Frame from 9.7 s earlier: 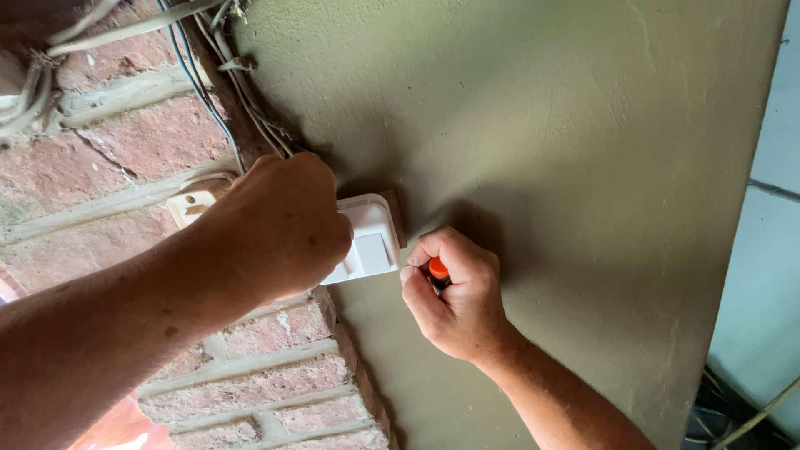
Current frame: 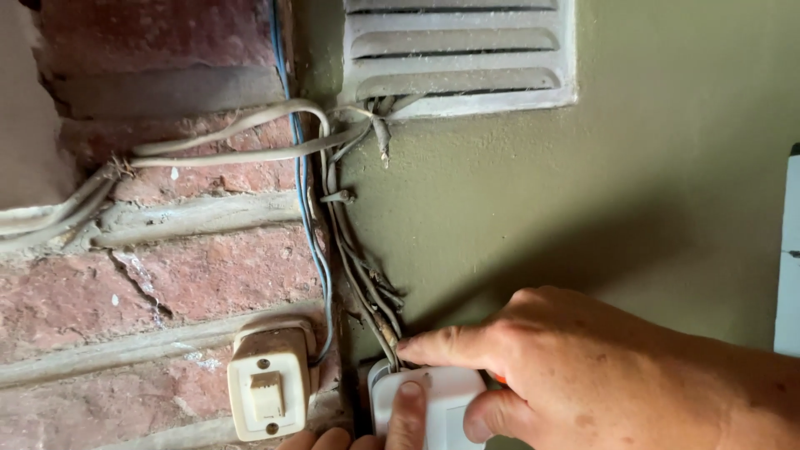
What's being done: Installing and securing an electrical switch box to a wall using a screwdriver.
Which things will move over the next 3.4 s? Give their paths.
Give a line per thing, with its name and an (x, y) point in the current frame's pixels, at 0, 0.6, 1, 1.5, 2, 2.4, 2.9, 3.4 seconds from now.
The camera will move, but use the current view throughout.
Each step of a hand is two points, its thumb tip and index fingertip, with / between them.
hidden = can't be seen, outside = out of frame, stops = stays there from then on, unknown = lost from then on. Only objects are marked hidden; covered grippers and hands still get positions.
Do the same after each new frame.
white switch box: (434, 415) (444, 437) (442, 436) (440, 441) (440, 449) outside outside outside
orange-handled screwdriver: (498, 376) (520, 399) (526, 395) (508, 405) (506, 408) (504, 406) (488, 406) (482, 391)
left hand: (450, 406)/(419, 373) (397, 431)/(385, 376) (412, 421)/(386, 384) (393, 399)/(376, 377) (409, 447)/(362, 379) outside/(371, 446) outside outside/(357, 445)
right hand: (474, 427)/(398, 353) (499, 445)/(399, 377) outside/(421, 357) (468, 438)/(437, 394) (460, 441)/(453, 396) (460, 445)/(464, 402) outside/(448, 392) (428, 441)/(454, 413)

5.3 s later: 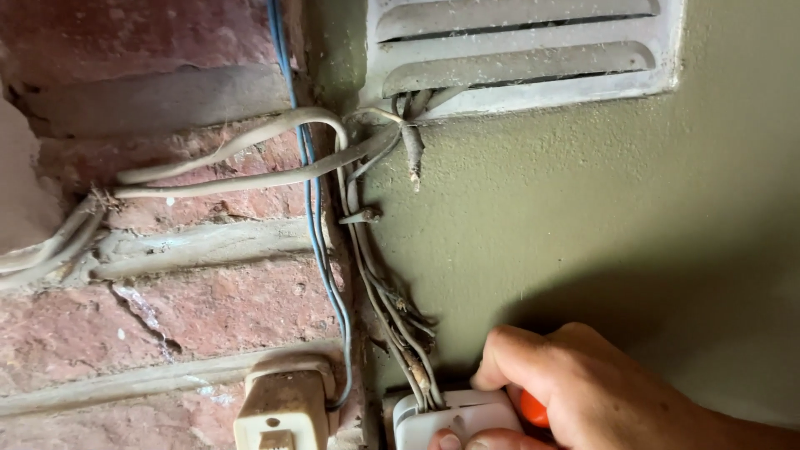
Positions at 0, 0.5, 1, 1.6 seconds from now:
white switch box: (455, 426) (456, 439) outside outside
orange-handled screwdriver: (532, 409) (537, 405) (558, 419) (547, 432)
right hand: outside/(513, 416) (471, 435)/(489, 430) outside/(483, 426) outside/(478, 439)

